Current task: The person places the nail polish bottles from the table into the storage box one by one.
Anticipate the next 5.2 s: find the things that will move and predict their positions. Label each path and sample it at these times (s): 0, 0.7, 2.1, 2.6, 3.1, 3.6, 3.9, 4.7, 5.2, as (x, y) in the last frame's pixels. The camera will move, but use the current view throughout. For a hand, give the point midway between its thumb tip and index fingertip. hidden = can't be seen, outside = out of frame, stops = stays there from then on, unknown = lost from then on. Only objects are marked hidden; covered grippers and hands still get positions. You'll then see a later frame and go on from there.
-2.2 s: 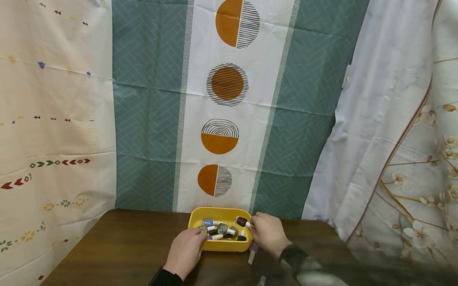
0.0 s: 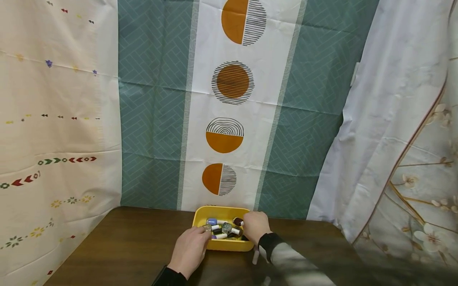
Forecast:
right hand: (245, 227) (242, 229) (242, 228) (241, 226) (240, 224) (242, 225) (242, 228) (245, 236) (249, 242)

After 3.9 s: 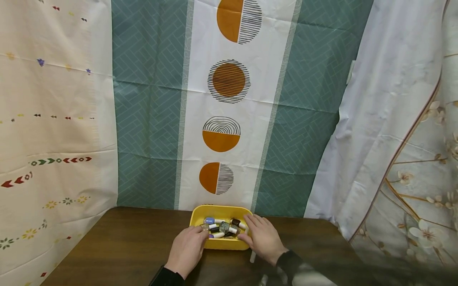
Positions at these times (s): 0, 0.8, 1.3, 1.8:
right hand: (239, 227) (242, 235) (246, 241) (247, 247)

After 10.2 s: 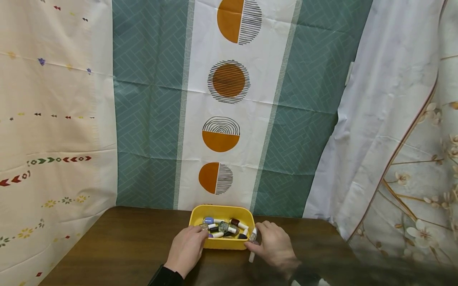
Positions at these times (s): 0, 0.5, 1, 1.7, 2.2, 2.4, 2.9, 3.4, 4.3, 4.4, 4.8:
clear glitter nail polish bottle: (253, 237) (251, 229) (248, 226) (243, 226) (241, 227) (240, 228) (240, 228) (236, 231) stops
right hand: (248, 239) (247, 232) (244, 228) (239, 232) (239, 234) (239, 236) (237, 234) (240, 225) (248, 232) (248, 234) (250, 242)

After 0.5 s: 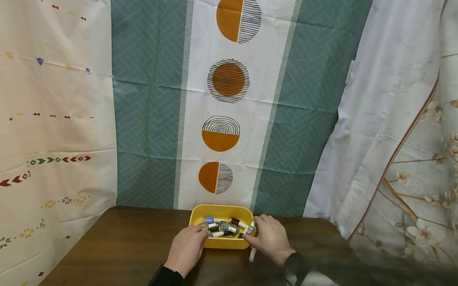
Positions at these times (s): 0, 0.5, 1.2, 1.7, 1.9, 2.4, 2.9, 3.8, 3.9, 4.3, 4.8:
clear glitter nail polish bottle: (251, 229) (248, 226) (243, 225) (241, 227) (240, 227) (240, 227) (236, 230) stops
right hand: (247, 231) (244, 228) (239, 232) (239, 234) (239, 236) (238, 233) (240, 225) (248, 232) (248, 233) (250, 242) (248, 249)

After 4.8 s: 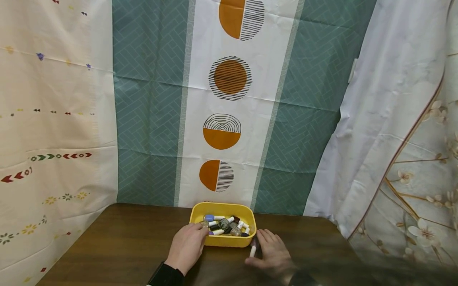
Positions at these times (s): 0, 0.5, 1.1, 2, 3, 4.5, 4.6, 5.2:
right hand: (248, 247) (249, 250) (248, 250) (247, 251) (249, 252) (258, 253) (258, 252) (253, 246)

